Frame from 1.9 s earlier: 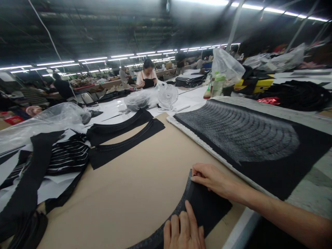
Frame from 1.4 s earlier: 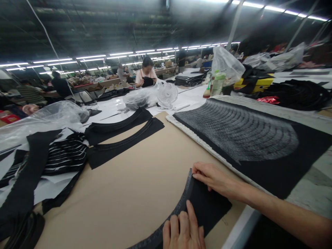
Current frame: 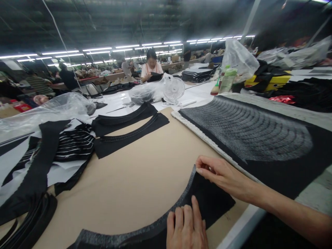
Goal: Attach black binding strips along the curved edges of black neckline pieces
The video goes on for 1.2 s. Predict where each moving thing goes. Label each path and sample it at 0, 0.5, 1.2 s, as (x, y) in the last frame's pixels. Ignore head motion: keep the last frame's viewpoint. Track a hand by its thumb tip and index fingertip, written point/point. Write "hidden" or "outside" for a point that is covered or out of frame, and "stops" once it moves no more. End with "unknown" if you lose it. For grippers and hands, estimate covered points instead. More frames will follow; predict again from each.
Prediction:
black binding strip: (166, 227) (164, 228) (163, 240)
left hand: (197, 215)/(192, 198) (198, 223)/(192, 204) (195, 235)/(194, 218)
right hand: (197, 170)/(201, 175) (182, 181)/(185, 187) (194, 172)/(198, 176)

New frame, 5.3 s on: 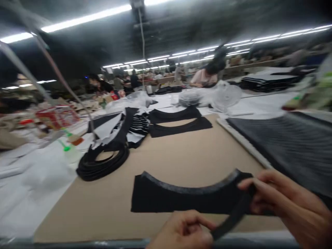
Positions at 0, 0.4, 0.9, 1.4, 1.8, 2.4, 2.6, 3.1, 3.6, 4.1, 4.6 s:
black binding strip: hidden (236, 232) (236, 248) (220, 247) (220, 241) (201, 209) (199, 201) (197, 199) (200, 199) stops

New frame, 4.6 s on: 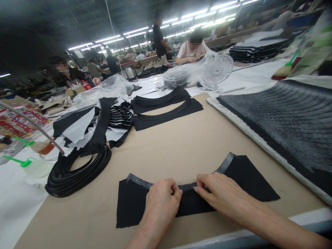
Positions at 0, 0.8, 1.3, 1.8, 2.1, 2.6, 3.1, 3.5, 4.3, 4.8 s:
black binding strip: (188, 193) (189, 191) (190, 191) (189, 190) (189, 191) (195, 188) stops
left hand: (178, 190)/(178, 198) (178, 189)/(177, 196) (179, 190)/(178, 197) (178, 189)/(178, 197) (179, 189)/(177, 197) (184, 195)/(198, 186) (188, 202)/(200, 188) (192, 199)/(202, 188) (211, 198)/(220, 182) (214, 191)/(218, 178)
right hand: (199, 185)/(202, 193) (200, 183)/(206, 192) (201, 182)/(206, 192) (200, 182)/(204, 190) (201, 183)/(204, 187) (203, 185)/(203, 179) (226, 177)/(227, 182) (224, 174)/(224, 179) (222, 175)/(227, 171) (234, 160)/(237, 163)

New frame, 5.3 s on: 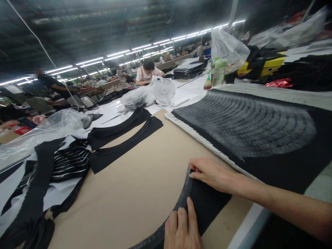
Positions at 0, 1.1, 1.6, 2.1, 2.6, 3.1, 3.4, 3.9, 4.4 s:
black binding strip: (167, 229) (163, 241) (156, 246) outside outside outside outside (148, 245) (150, 245)
left hand: (185, 218)/(187, 200) (187, 220)/(188, 200) (183, 248)/(181, 220) outside outside outside outside outside outside
right hand: (192, 175)/(197, 175) (195, 174)/(193, 177) (189, 213)/(172, 208) outside outside (168, 248)/outside outside outside outside

